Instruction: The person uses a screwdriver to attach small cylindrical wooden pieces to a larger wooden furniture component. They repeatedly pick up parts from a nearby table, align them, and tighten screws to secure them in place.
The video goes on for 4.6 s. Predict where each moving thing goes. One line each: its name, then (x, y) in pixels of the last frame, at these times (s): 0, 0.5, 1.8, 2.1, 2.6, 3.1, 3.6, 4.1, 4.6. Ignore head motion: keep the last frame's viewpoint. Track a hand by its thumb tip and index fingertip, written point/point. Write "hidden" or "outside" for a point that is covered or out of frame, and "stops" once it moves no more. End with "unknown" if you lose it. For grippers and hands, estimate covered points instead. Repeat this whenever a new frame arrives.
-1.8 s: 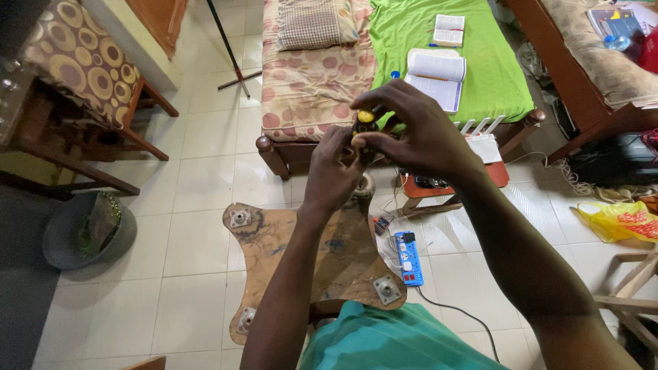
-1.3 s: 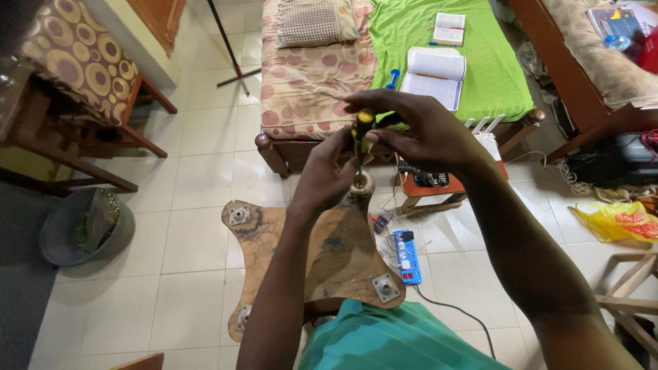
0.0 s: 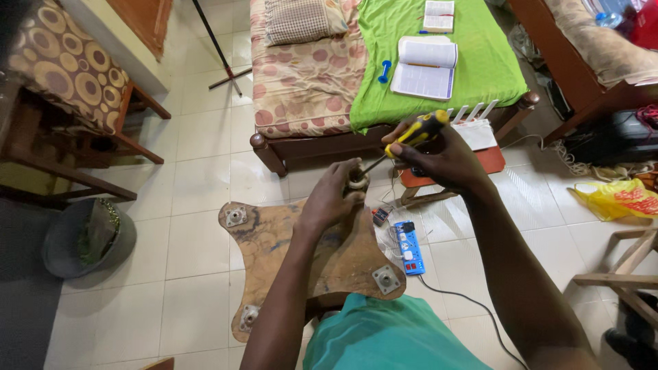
yellow and black screwdriver: (403, 142) (434, 140) (298, 205) (311, 206) stops
round brass-coloured cup fitting: (357, 179) (354, 179) (352, 168) (359, 170) (360, 173) (354, 196) (318, 212) (301, 226) (332, 256)
left hand: (363, 198)/(355, 158) (361, 194)/(350, 162) (301, 230)/(297, 235) (317, 233)/(307, 233) (331, 214)/(307, 197) (344, 202)/(345, 195) (312, 218)/(314, 207) (300, 232)/(298, 215) (328, 249)/(335, 226)
right hand: (395, 147)/(396, 136) (438, 134)/(430, 129) (339, 182)/(346, 152) (346, 186)/(364, 148) (349, 185)/(358, 157) (350, 214)/(350, 178) (329, 229)/(335, 195) (337, 224)/(316, 220) (347, 214)/(330, 212)

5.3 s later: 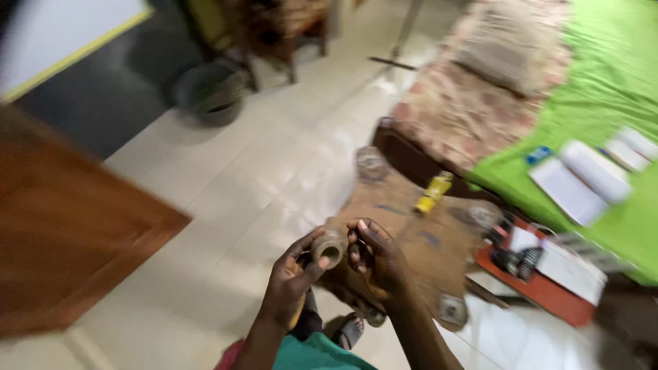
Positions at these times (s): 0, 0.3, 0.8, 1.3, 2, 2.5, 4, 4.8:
round brass-coloured cup fitting: (328, 250) (243, 241) (136, 178) (159, 109) (222, 39) outside outside hidden
round silver knob fitting: hidden hidden hidden hidden (207, 44) outside hidden outside
left hand: (324, 262)/(323, 233) (242, 248)/(236, 231) (132, 177)/(149, 174) (147, 103)/(163, 105) (219, 40)/(219, 35) outside outside outside
right hand: (364, 224)/(351, 226) (270, 231)/(264, 238) (131, 186)/(138, 181) (156, 110)/(160, 114) (229, 33)/(226, 39) (239, 1)/(237, 6) outside outside

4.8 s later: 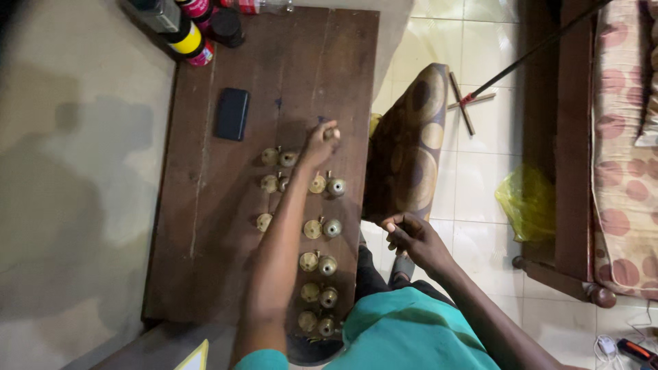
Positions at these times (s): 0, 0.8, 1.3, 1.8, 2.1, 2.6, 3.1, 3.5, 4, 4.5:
round silver knob fitting: (330, 134) (338, 161) (341, 171) (341, 171) (341, 171) hidden hidden hidden hidden hidden
left hand: (338, 134)/(334, 126) (339, 155)/(332, 132) (339, 215)/(337, 207) (339, 217)/(342, 203) (445, 271)/(441, 228) outside outside outside outside outside
right hand: (388, 226)/(386, 228) (375, 181)/(377, 182) (332, 153)/(335, 147) (349, 153)/(355, 154) (431, 223)/(407, 203) outside outside outside outside outside

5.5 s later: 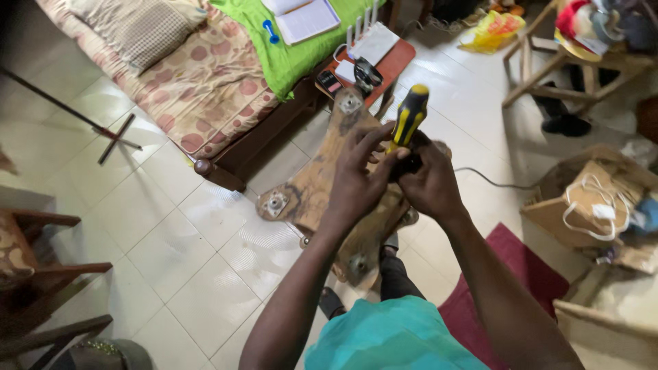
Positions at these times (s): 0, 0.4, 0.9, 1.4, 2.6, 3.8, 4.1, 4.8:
yellow and black screwdriver: (404, 128) (418, 33) (366, 42) (363, 21) (364, 42) (464, 81) (506, 103) (472, 120)
left hand: (402, 156)/(394, 125) (351, 116)/(329, 96) (355, 111)/(332, 101) (355, 110)/(334, 100) (343, 106)/(337, 98) (382, 133)/(379, 125) (421, 164)/(409, 156) (414, 181)/(400, 159)
right hand: (396, 164)/(398, 137) (391, 55)/(401, 37) (358, 71)/(358, 52) (353, 36)/(352, 28) (355, 69)/(354, 54) (438, 93)/(444, 83) (472, 113)/(481, 103) (449, 135)/(455, 122)

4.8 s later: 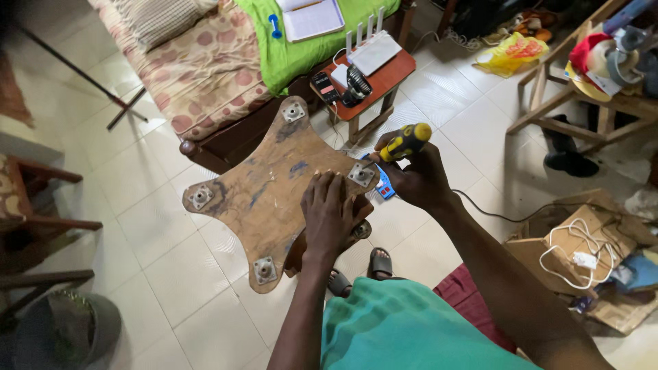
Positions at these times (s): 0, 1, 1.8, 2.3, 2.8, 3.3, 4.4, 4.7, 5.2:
yellow and black screwdriver: (396, 149) (413, 105) (329, 163) (253, 207) (233, 231) (259, 161) (294, 299) (288, 178) (294, 173)
left hand: (352, 200)/(340, 176) (358, 196)/(348, 169) (283, 256)/(262, 248) (270, 265)/(238, 256) (271, 265)/(243, 259) (269, 267)/(241, 260) (269, 272)/(243, 259) (274, 267)/(245, 257) (273, 263)/(256, 254)
right hand: (374, 161)/(380, 149) (392, 117)/(397, 108) (312, 184)/(313, 172) (255, 232)/(249, 223) (242, 248)/(229, 241) (247, 184)/(250, 176) (292, 290)/(267, 294) (275, 201)/(270, 191) (275, 191)/(274, 180)

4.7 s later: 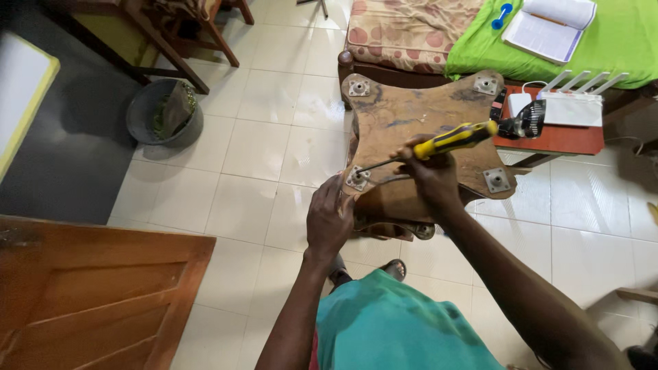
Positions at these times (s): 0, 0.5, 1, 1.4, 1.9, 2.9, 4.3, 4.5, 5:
yellow and black screwdriver: (430, 147) (440, 148) (399, 100) (371, 96) (330, 71) (382, 61) (442, 133) stops
left hand: (350, 201)/(339, 174) (355, 196)/(353, 178) (324, 138)/(315, 111) (324, 128)/(325, 91) (322, 128)/(328, 96) (326, 129)/(328, 94) (414, 174)/(421, 130) (420, 170)/(433, 138) (422, 171)/(429, 136)
right hand: (403, 154)/(406, 145) (412, 147)/(419, 138) (374, 97)/(381, 90) (346, 97)/(351, 90) (322, 86)/(320, 72) (356, 71)/(363, 66) (430, 147)/(449, 144) (435, 155)/(451, 156) (432, 152)/(456, 139)

